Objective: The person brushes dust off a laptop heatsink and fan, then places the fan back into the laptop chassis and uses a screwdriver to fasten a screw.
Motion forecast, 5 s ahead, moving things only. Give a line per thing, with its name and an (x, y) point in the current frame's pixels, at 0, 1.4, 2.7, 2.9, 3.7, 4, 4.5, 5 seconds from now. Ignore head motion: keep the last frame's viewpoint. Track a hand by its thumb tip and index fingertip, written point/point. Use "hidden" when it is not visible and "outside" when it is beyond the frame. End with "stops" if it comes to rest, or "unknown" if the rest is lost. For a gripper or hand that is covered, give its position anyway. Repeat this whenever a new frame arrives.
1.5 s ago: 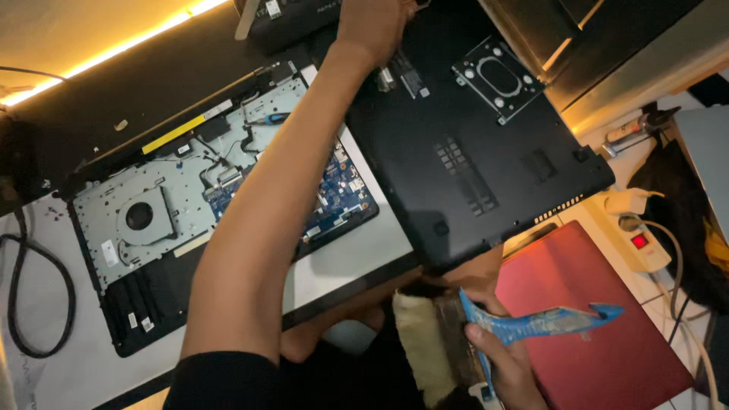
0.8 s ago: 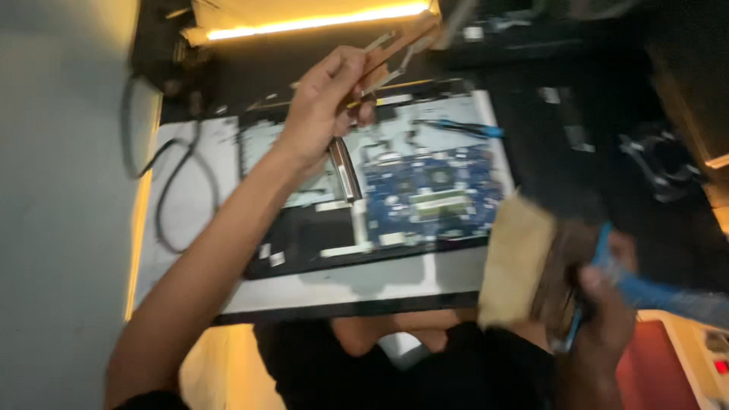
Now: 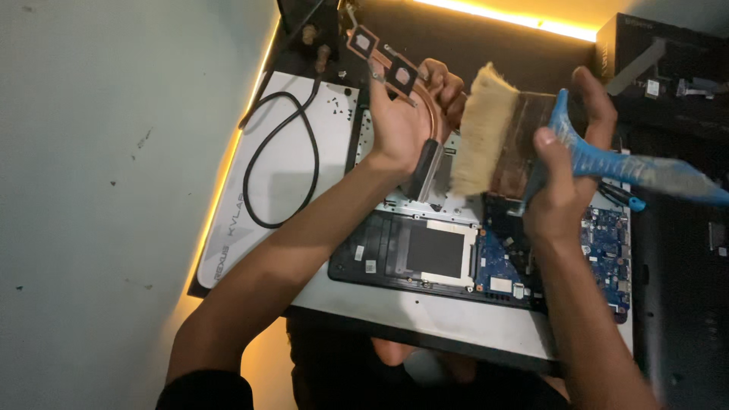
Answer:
blue-handled paintbrush: (558, 150) (628, 129) (590, 158) (580, 162) (548, 188) (590, 183) (593, 185) (588, 190)
copper heatsink with heat pipe: (421, 97) (441, 85) (448, 108) (468, 77) (478, 97) (478, 91) (503, 85) (499, 86)
left hand: (376, 54)/(433, 94) (461, 87)/(493, 90) (497, 136)/(498, 140) (487, 122)/(509, 102) (453, 108)/(503, 100) (483, 104)/(496, 125) (495, 138)/(510, 91) (493, 136)/(503, 86)
right hand: (539, 140)/(582, 76) (639, 113)/(606, 102) (560, 148)/(585, 115) (547, 160)/(559, 129) (515, 186)/(532, 150) (556, 166)/(588, 136) (562, 169)/(589, 143) (554, 178)/(592, 147)

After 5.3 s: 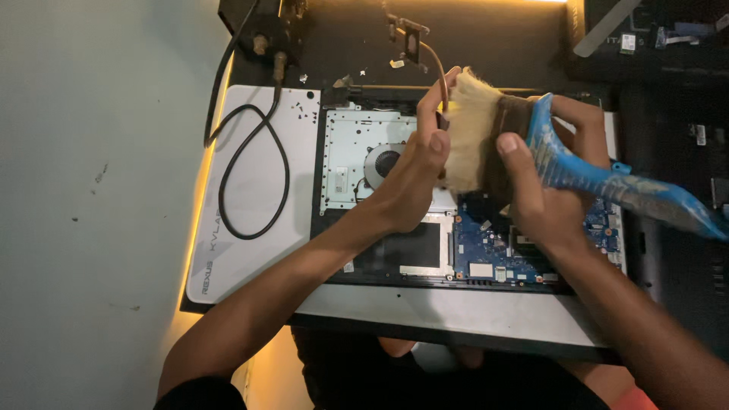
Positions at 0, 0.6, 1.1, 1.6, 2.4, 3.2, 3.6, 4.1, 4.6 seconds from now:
blue-handled paintbrush: (544, 154) (523, 175) (550, 165) (509, 178) (568, 147) (595, 133) (504, 176) (509, 176) (493, 188)
copper heatsink with heat pipe: (441, 77) (429, 74) (445, 77) (423, 78) (460, 91) (470, 99) (430, 82) (448, 67) (462, 87)
left hand: (440, 134)/(457, 74) (430, 131)/(434, 63) (459, 154)/(457, 79) (431, 138)/(424, 67) (429, 121)/(474, 102) (460, 161)/(484, 95) (419, 111)/(438, 63) (411, 90)/(469, 69) (428, 99)/(483, 108)
right hand: (509, 133)/(538, 106) (489, 165)/(521, 130) (512, 145)/(549, 109) (471, 168)/(500, 130) (533, 136)/(564, 108) (561, 108)/(591, 92) (471, 171)/(492, 137) (474, 166)/(498, 133) (459, 184)/(462, 152)

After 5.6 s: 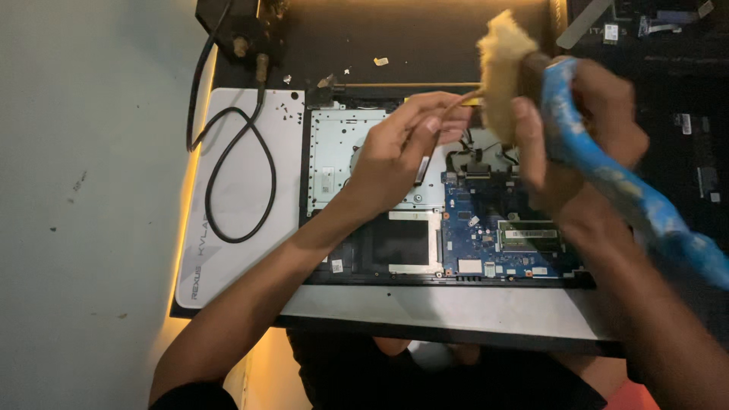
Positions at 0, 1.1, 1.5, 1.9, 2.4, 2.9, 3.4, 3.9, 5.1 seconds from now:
blue-handled paintbrush: (566, 123) (590, 92) (565, 108) (547, 112) (532, 126) (506, 148) (523, 119) (581, 100) (490, 146)
copper heatsink with heat pipe: (456, 105) (437, 113) (434, 130) (434, 118) (443, 128) (416, 161) (431, 141) (439, 127) (441, 137)
left hand: (439, 122)/(461, 100) (446, 131)/(465, 98) (452, 136)/(472, 105) (438, 133)/(450, 104) (440, 143)/(453, 101) (443, 143)/(453, 109) (442, 141)/(457, 103) (443, 135)/(459, 95) (446, 149)/(437, 122)
right hand: (529, 103)/(562, 75) (552, 85)/(573, 60) (534, 96)/(552, 69) (512, 98)/(533, 70) (499, 112)/(517, 86) (463, 144)/(480, 114) (494, 118)/(511, 92) (543, 81)/(569, 52) (467, 158)/(479, 136)

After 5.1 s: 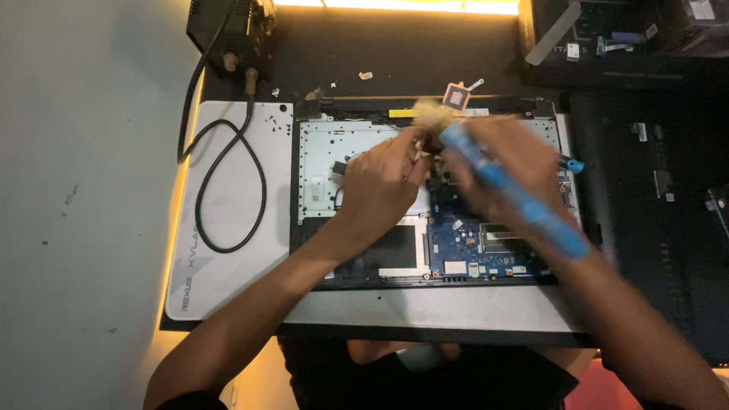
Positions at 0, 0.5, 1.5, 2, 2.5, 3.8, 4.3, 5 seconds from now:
blue-handled paintbrush: (469, 154) (564, 112) (482, 162) (481, 166) (497, 151) outside (710, 216) (536, 137)
copper heatsink with heat pipe: (424, 146) (428, 136) (382, 120) (379, 122) (374, 111) (676, 221) (589, 155) (642, 184)
silver laptop cooling fan: (354, 168) (354, 168) (354, 168) (354, 168) (354, 168) (354, 168) (354, 168) (374, 177)
left hand: (429, 157)/(420, 132) (427, 146)/(427, 129) (384, 109)/(380, 108) (378, 101)/(390, 108) (373, 98)/(380, 97) (644, 188)/(689, 197) (648, 195)/(652, 192) (391, 213)/(389, 149)
right hand: (449, 165)/(459, 145) (534, 98)/(558, 63) (450, 156)/(464, 127) (450, 152)/(465, 126) (468, 139)/(490, 113) outside unknown

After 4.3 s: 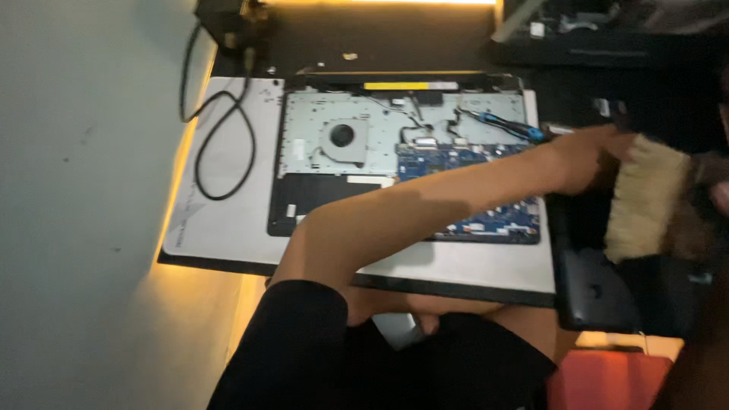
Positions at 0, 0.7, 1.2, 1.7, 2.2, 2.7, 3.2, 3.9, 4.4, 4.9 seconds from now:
blue-handled paintbrush: (660, 174) (491, 98) (486, 110) (447, 139) (443, 141) (459, 148) (458, 134) (418, 144) (420, 142) (421, 174)
copper heatsink with heat pipe: (564, 132) (580, 135) stops
silver laptop cooling fan: (343, 137) (348, 140) (375, 91) (393, 112) (389, 105) (376, 117) (392, 119) (399, 104) (400, 104) (401, 110)
left hand: (630, 176)/(633, 173) (360, 167)/(366, 115) (349, 85)/(390, 80) (365, 98)/(411, 105) (363, 94)/(410, 90) (367, 90)/(372, 96) (377, 108)/(402, 95) stops

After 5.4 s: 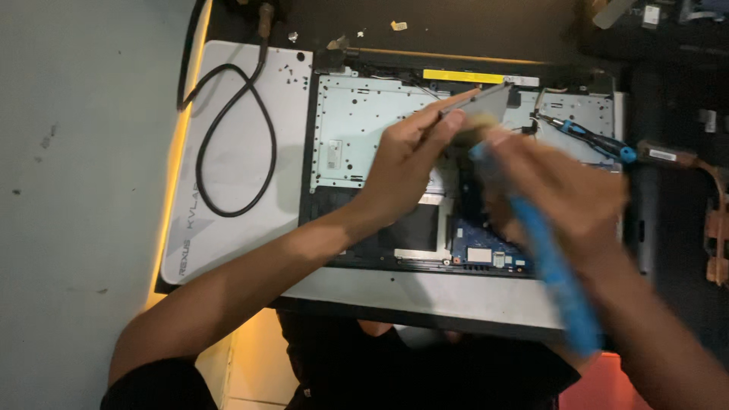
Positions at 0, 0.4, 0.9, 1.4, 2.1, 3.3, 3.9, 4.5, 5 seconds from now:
blue-handled paintbrush: (499, 180) (489, 200) (536, 169) (492, 170) (481, 200) (486, 175) (487, 201) (521, 160) (586, 150)
silver laptop cooling fan: (481, 109) (478, 120) (467, 108) (472, 117) (478, 112) (480, 118) (484, 112) (474, 116) (458, 119)
left hand: (456, 118)/(476, 94) (460, 122)/(480, 98) (450, 105)/(468, 89) (455, 121)/(473, 101) (456, 116)/(476, 95) (456, 123)/(475, 96) (457, 120)/(477, 96) (454, 114)/(474, 89) (442, 98)/(463, 80)
right hand: (481, 189)/(489, 150) (487, 206)/(487, 162) (514, 175)/(522, 146) (483, 189)/(484, 144) (461, 175)/(455, 168) (483, 175)/(489, 145) (465, 183)/(462, 167) (501, 168)/(513, 138) (543, 159)/(585, 102)

